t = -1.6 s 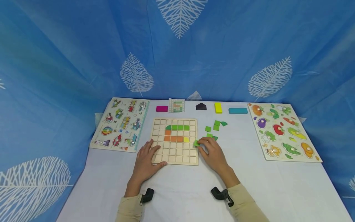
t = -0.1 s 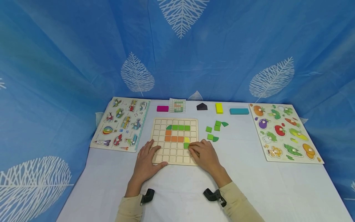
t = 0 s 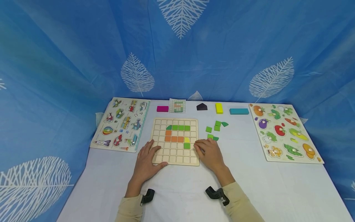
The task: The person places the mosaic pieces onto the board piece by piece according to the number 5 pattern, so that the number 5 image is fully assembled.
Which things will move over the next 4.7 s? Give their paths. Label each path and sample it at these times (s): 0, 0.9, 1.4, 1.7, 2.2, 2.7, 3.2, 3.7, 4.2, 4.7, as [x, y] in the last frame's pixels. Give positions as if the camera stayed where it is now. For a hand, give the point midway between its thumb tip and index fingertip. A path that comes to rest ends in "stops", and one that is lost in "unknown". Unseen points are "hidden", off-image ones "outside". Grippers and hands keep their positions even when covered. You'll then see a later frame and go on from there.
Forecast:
light green square tile: [210, 137] [210, 138] [193, 147] [187, 151] stops
dark green quarter-circle tile: [216, 139] [216, 139] [216, 139] [216, 139] [216, 139] [216, 139] [216, 139] [215, 139] [214, 141] [191, 155]
right hand: [196, 145] [212, 137] [195, 149] [189, 155] [188, 156] [188, 157] [209, 145] [215, 140] [213, 141] [191, 158]

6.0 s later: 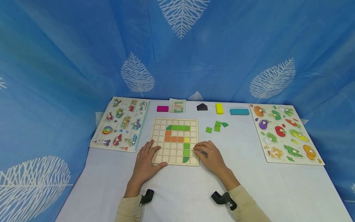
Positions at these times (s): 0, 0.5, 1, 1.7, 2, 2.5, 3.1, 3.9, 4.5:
light green square tile: [209, 129] [208, 133] [207, 137] [180, 158] stops
light green square tile: [217, 129] [217, 129] [217, 129] [217, 129] [217, 129] [217, 129] [217, 129] [212, 137] [176, 155]
right hand: [195, 151] [209, 136] [208, 139] [181, 161] [179, 163] [180, 163] [216, 133] [214, 138] [177, 158]

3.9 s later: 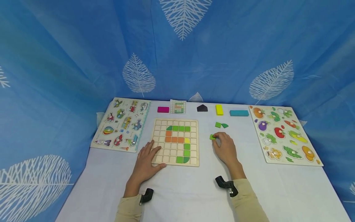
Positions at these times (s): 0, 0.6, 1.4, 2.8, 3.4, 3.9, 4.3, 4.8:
light green square tile: [212, 138] [176, 155] [173, 159] stops
dark green quarter-circle tile: [225, 125] [225, 125] [225, 125] [220, 134] [218, 137] [217, 138] [181, 152] [166, 159]
right hand: [214, 139] [178, 158] [173, 163] [222, 135] [219, 136] [217, 138] [182, 151] [165, 161]

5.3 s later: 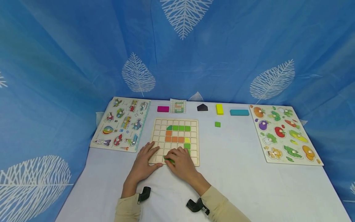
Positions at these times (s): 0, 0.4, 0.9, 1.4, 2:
light green square tile: [217, 124] [217, 124] [217, 124] [217, 124] [211, 134]
right hand: [166, 160] [168, 160] [210, 135] [221, 124] [215, 134]

